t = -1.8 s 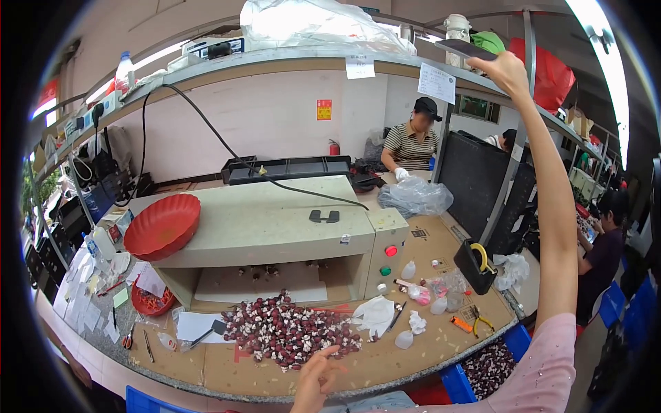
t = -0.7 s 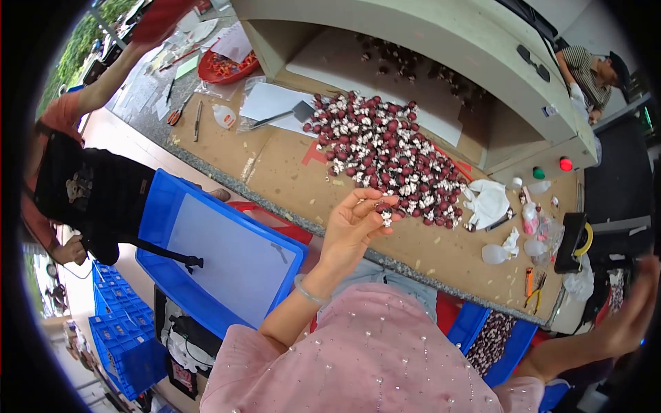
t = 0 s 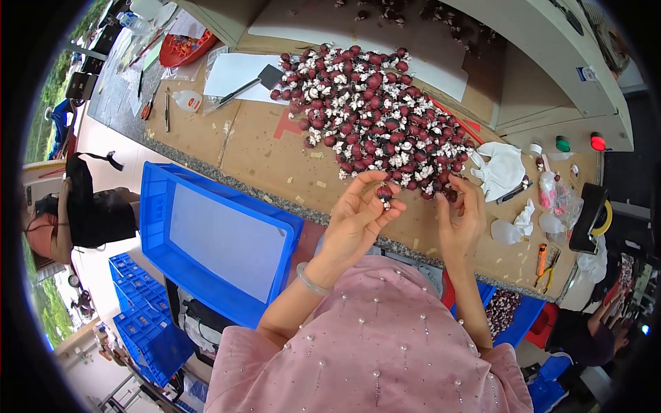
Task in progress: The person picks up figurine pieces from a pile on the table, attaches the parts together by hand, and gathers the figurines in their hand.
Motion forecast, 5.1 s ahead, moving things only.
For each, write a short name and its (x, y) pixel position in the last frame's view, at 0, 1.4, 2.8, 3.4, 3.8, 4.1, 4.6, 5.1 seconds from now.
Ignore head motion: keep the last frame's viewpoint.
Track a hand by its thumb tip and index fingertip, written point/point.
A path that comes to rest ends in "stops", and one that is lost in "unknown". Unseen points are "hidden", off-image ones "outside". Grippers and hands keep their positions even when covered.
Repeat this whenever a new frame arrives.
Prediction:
bunch of maroon and white figurines: (384, 195) hidden (375, 230) (385, 228) (385, 226) (384, 219) (378, 220) (370, 217)
maroon and white figurine: (449, 194) (426, 227) (391, 211) hidden hidden hidden hidden hidden
maroon and white figurine: hidden (454, 196) (434, 203) (426, 220) hidden hidden hidden hidden
maroon and white figurine: hidden hidden hidden (429, 197) (429, 197) (429, 197) (390, 224) (390, 215)
left hand: (379, 199)/(383, 176) (421, 226)/(423, 215) (380, 200)/(399, 207) (385, 204)/(404, 218) (408, 227)/(410, 227) (394, 228)/(387, 220) (382, 224)/(393, 225) (387, 218)/(392, 206)
right hand: (444, 197)/(451, 181) (429, 230)/(430, 216) (432, 211)/(445, 197) (422, 228)/(430, 209) (410, 237)/(408, 216) (433, 214)/(439, 193) (390, 242)/(386, 211) (404, 223)/(395, 202)

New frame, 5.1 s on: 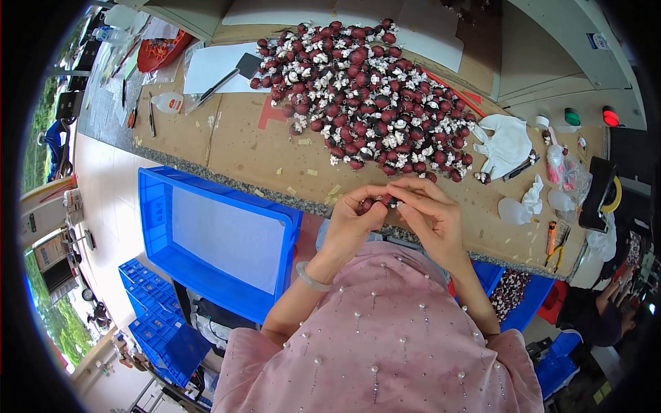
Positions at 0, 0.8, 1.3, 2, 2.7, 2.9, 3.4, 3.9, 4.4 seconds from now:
maroon and white figurine: (388, 200) (387, 201) (374, 193) hidden hidden hidden hidden hidden hidden
maroon and white figurine: hidden (429, 177) (429, 177) (432, 188) (405, 204) (401, 203) (392, 203) (387, 192) (385, 194)
left hand: (385, 204)/(391, 191) (392, 208)/(389, 194) (364, 188)/(383, 183) (382, 198)/(387, 204) (392, 202)/(398, 204) (389, 199)/(397, 204) (383, 200)/(396, 202) (380, 192)/(388, 186) (377, 192)/(386, 192)
right hand: (404, 209)/(392, 188) (403, 209)/(393, 191) (423, 186)/(433, 172) (429, 197)/(442, 182) (403, 217)/(414, 193) (395, 222)/(410, 195) (444, 240)/(450, 219) outside/(424, 409) outside/(428, 407)

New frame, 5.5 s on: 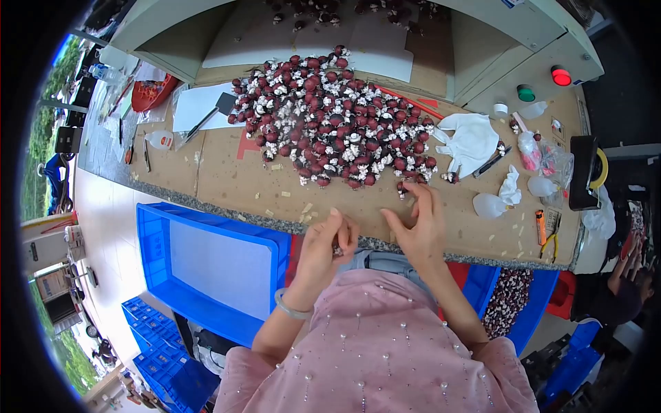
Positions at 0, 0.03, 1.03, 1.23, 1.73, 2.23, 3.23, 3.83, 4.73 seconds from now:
bunch of maroon and white figurines: (338, 249) (338, 250) (365, 243) (362, 246) (356, 250) (351, 249) (354, 254) (343, 251) (348, 252)
maroon and white figurine: (403, 188) (401, 188) (392, 231) (390, 233) (385, 237) (380, 236) (376, 239) (362, 243) (367, 245)
left hand: (340, 208)/(356, 226) (338, 214)/(355, 230) (386, 235)/(392, 220) (384, 238)/(391, 223) (380, 241)/(386, 228) (375, 239)/(381, 224) (370, 245)/(375, 229) (365, 248)/(363, 235) (371, 248)/(367, 241)
right hand: (399, 203)/(409, 191) (396, 205)/(406, 192) (401, 242)/(413, 222) (399, 243)/(414, 223) (394, 247)/(408, 225) (388, 249)/(402, 236) (385, 250)/(397, 238) (411, 217)/(425, 199) (415, 195)/(424, 182)

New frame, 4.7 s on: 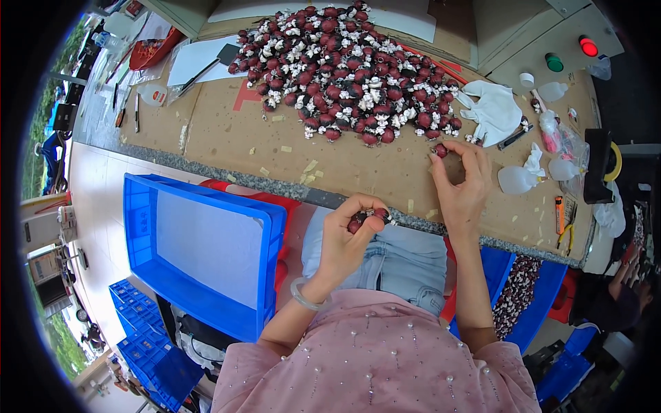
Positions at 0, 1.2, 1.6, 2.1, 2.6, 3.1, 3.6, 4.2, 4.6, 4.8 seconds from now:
bunch of maroon and white figurines: (358, 222) hidden (392, 195) (379, 217) (380, 224) (382, 231) (383, 239) (377, 230) (370, 223) (368, 197)
maroon and white figurine: (440, 151) (449, 155) (426, 185) (410, 204) (409, 213) (410, 218) (403, 221) (389, 212) hidden hidden
maroon and white figurine: hidden hidden hidden hidden hidden (432, 134) (432, 134) (432, 134) (437, 142) (443, 168)
left hand: (387, 217)/(381, 211) (419, 7)/outside (425, 195)/(424, 178) (405, 210)/(413, 199) (406, 221)/(412, 198) (400, 214)/(407, 220) (394, 212)/(409, 231) (382, 209)/(396, 218) (373, 182)/(386, 212) (396, 182)/(408, 178)
right hand: (438, 161)/(450, 147) (443, 163)/(450, 148) (431, 199)/(443, 177) (415, 220)/(424, 200) (417, 220)/(421, 205) (417, 220)/(414, 209) (409, 210)/(401, 205) (444, 157)/(448, 146) (435, 149)/(450, 139) (444, 182)/(455, 164)

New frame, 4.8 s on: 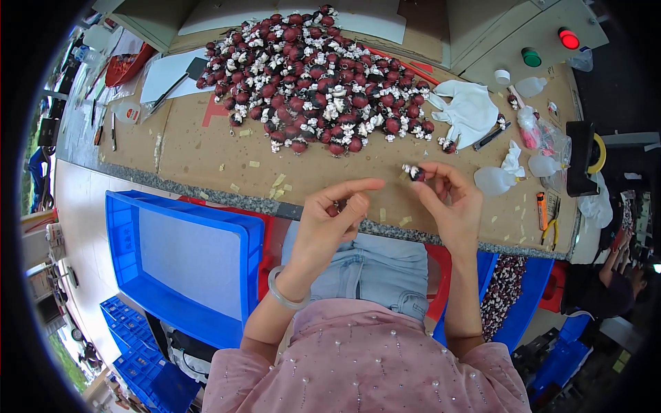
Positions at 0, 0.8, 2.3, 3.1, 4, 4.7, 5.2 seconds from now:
bunch of maroon and white figurines: (337, 209) (346, 225) (349, 238) (336, 219) (348, 214) (347, 229) (328, 224)
maroon and white figurine: (414, 173) (356, 198) hidden hidden hidden hidden hidden
maroon and white figurine: hidden (422, 128) (398, 202) (364, 207) hidden hidden hidden
maroon and white figurine: (447, 146) (447, 146) (447, 146) (447, 146) (400, 207) (361, 211) hidden
left hand: (364, 192)/(378, 186) (354, 197)/(378, 201) (358, 214)/(372, 222) (365, 217)/(370, 197) (376, 213)/(378, 206) (349, 202)/(371, 209) (316, 191)/(346, 201)
right hand: (417, 187)/(427, 168) (410, 136)/(418, 108) (418, 203)/(411, 201) (423, 181)/(436, 154) (394, 220)/(420, 170) (401, 162)/(411, 128) (381, 143)/(393, 123)

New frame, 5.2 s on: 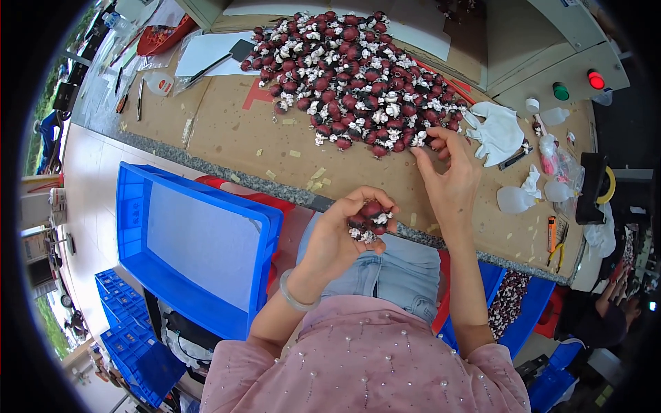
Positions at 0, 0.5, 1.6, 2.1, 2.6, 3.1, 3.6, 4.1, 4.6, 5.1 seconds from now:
bunch of maroon and white figurines: (368, 221) (355, 217) (371, 212) (363, 224) (375, 203) (385, 211) (376, 209) (364, 207) (407, 227) (405, 228)
maroon and white figurine: (417, 140) (413, 147) (403, 208) (373, 204) hidden hidden hidden hidden hidden hidden
maroon and white figurine: hidden hidden hidden (435, 155) (432, 202) (424, 210) (404, 203) (392, 199) hidden hidden
maroon and white figurine: hidden hidden hidden hidden hidden hidden hidden (439, 139) (451, 170) (457, 210)
left hand: (361, 187)/(386, 201) (373, 192)/(384, 190) (397, 215)/(401, 194) (360, 192)/(380, 181) (399, 201)/(405, 197) (411, 209)/(414, 202) (404, 216)/(405, 192) (391, 213)/(393, 186) (423, 241)/(435, 232) (419, 217)/(423, 215)
right hand: (421, 152)/(435, 134) (413, 158)/(423, 142) (418, 221)/(426, 207) (421, 159)/(433, 139) (433, 210)/(451, 180) (433, 219)/(439, 208) (442, 190)/(451, 176) (433, 152)/(445, 136) (446, 181)/(457, 165) (454, 226)/(460, 198)

